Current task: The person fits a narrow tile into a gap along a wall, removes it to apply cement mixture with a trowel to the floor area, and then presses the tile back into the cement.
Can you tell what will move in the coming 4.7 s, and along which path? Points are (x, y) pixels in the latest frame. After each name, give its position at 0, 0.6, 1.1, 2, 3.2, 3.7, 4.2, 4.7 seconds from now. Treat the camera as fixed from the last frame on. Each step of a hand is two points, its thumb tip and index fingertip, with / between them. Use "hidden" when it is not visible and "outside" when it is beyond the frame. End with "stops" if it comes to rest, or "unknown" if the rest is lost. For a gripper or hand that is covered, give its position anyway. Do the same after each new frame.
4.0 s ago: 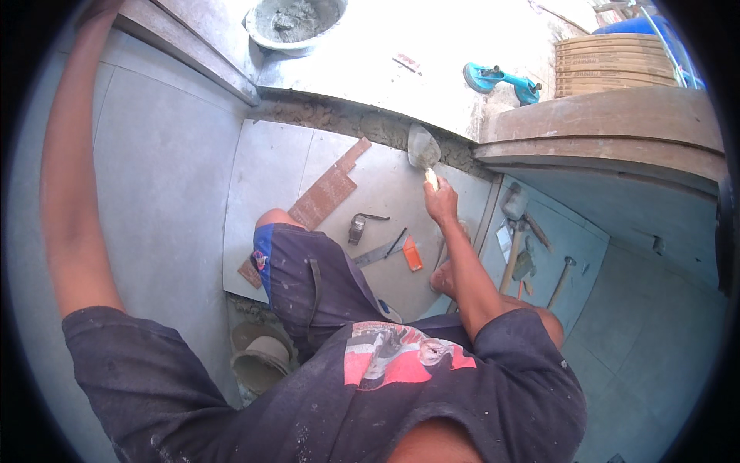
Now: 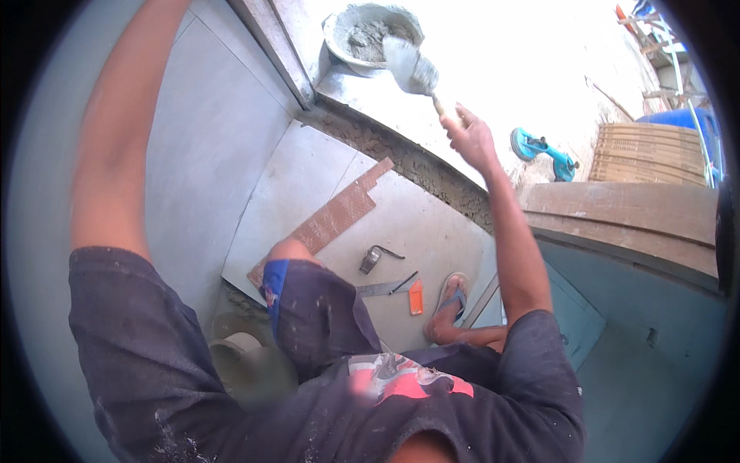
metal trowel with wooden handle: (419, 76) (459, 103) (488, 109) (371, 203) (378, 214) (361, 200) (378, 195) (381, 218)
pale bucket of cement mix: (371, 38) (369, 34) (389, 91) (355, 216) (357, 219) stops
right hand: (443, 121)/(456, 111) (477, 137)/(472, 135) (499, 158)/(494, 143) (398, 226)/(396, 214) (420, 231)/(406, 218) (396, 215)/(390, 204) (413, 218)/(406, 205) (414, 243)/(412, 229)

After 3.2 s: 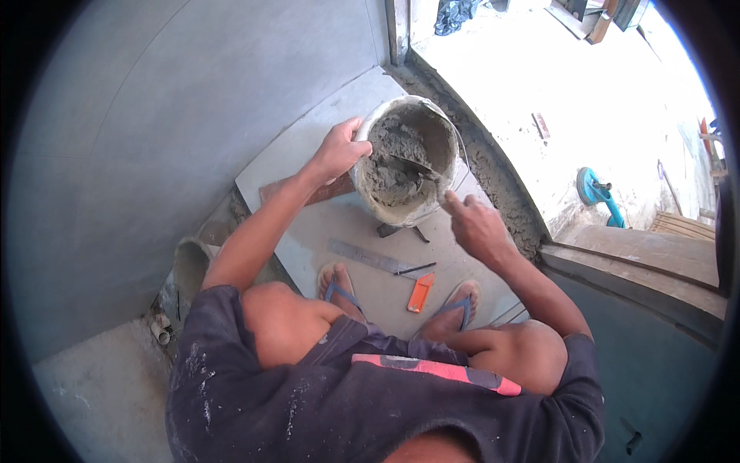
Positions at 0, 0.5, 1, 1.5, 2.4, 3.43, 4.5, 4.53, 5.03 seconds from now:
metal trowel with wooden handle: (427, 172) (418, 141) (435, 153) (428, 176) (424, 181) (456, 153) (441, 170) (441, 168) (448, 175)
right hand: (462, 211)/(454, 190) (448, 174)/(445, 161) (461, 194)/(459, 178) (452, 218)/(455, 206) (439, 209)/(440, 207) (473, 205)/(478, 179) (458, 214)/(460, 189) (456, 214)/(459, 188) (465, 211)/(470, 198)

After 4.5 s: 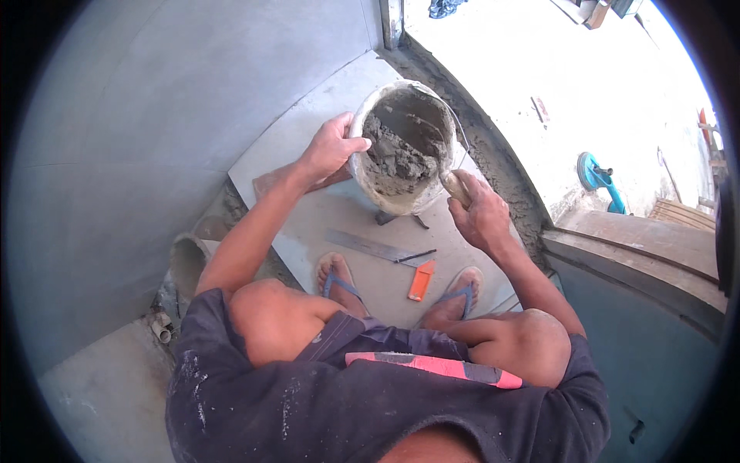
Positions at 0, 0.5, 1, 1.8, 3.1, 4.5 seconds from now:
metal trowel with wooden handle: (439, 154) (447, 161) (429, 174) (422, 177) (499, 121) (455, 118)
pale bucket of cement mix: (402, 147) (407, 148) (406, 148) (405, 150) (340, 85) (322, 101)
narrow notched brown tile: (327, 178) (327, 178) (327, 178) (327, 178) (327, 178) (351, 161)
left hand: (369, 144)/(371, 132) (373, 143)/(374, 132) (374, 146)/(372, 137) (374, 146)/(373, 134) (296, 91)/(295, 84) (348, 181)/(346, 140)
right hand: (456, 201)/(459, 175) (465, 198)/(469, 185) (460, 204)/(454, 201) (445, 209)/(442, 200) (511, 167)/(510, 160) (471, 161)/(476, 142)

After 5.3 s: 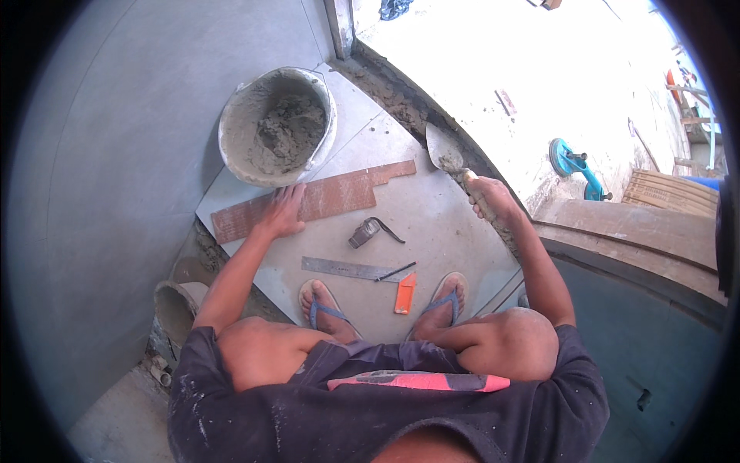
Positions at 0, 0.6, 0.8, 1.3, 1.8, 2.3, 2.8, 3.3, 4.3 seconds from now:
metal trowel with wooden handle: (450, 156) (448, 149) (449, 147) (434, 119) (360, 111) (341, 154) (350, 117) (352, 132) (430, 99)
pale bucket of cement mix: (277, 126) (277, 126) (277, 126) (285, 120) (321, 121) (320, 125) (323, 124) (320, 124) (282, 122)
left hand: (299, 222)/(303, 185) (299, 220)/(295, 184) (277, 197)/(266, 182) (239, 138)/(240, 129) (283, 126)/(275, 105) (283, 131)/(275, 109) (285, 129)/(278, 107) (285, 129)/(277, 107) (239, 142)/(237, 131)
right hand: (472, 181)/(471, 191) (473, 176)/(473, 181) (472, 174)/(477, 172) (471, 169)/(474, 152) (391, 141)/(396, 135) (369, 173)/(371, 162) (384, 161)/(381, 135) (380, 161)/(376, 142) (454, 152)/(461, 127)

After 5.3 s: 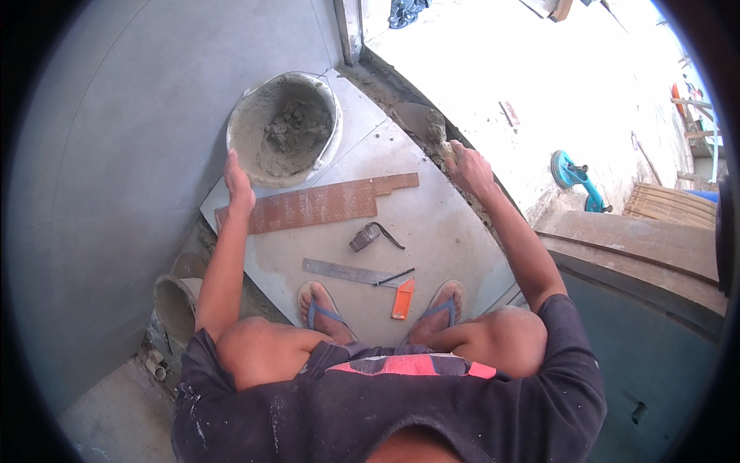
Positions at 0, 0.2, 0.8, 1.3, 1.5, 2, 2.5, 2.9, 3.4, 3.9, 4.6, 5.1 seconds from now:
metal trowel with wooden handle: (429, 130) (427, 127) (441, 135) (400, 153) (422, 134) (431, 135) (449, 154) (423, 132) (432, 138) (418, 126) (445, 156) (448, 151)
left hand: (231, 150)/(241, 146) (226, 153)/(239, 150) (216, 158)/(233, 154) (222, 154)/(237, 151) (221, 154)/(235, 150) (220, 155)/(235, 152) (211, 160)/(223, 160) (221, 150)/(234, 146) (221, 155)/(233, 152) (227, 148)/(238, 146) (222, 149)/(235, 146) (226, 144)/(236, 140)
right hand: (450, 160)/(455, 144) (449, 158)/(454, 143) (455, 163)/(463, 161) (419, 180)/(429, 173) (435, 170)/(444, 163) (441, 158)/(450, 159) (461, 173)/(465, 181) (445, 144)/(447, 146) (459, 142)/(470, 155) (442, 139)/(444, 136) (467, 177)/(467, 173) (465, 172)/(468, 174)

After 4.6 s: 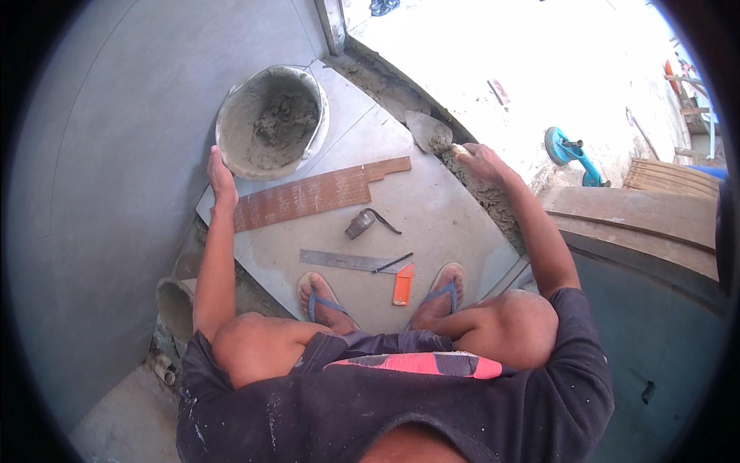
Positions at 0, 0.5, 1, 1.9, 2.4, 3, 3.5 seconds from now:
metal trowel with wooden handle: (436, 138) (439, 133) (445, 139) (416, 117) (390, 99) (352, 131) (343, 141)
pale bucket of cement mix: (272, 122) (272, 122) (272, 122) (272, 122) (296, 118) (317, 121) (306, 119)
left hand: (212, 148)/(225, 145) (216, 142)/(226, 138) (216, 147)/(228, 143) (220, 140)/(230, 138) (252, 125)/(249, 113) (280, 121)/(274, 102) (264, 122)/(263, 108)
right hand: (460, 157)/(460, 154) (457, 153)/(461, 155) (459, 164)/(466, 167) (429, 130)/(433, 142) (434, 141)/(435, 120) (377, 150)/(384, 142) (389, 155)/(386, 153)

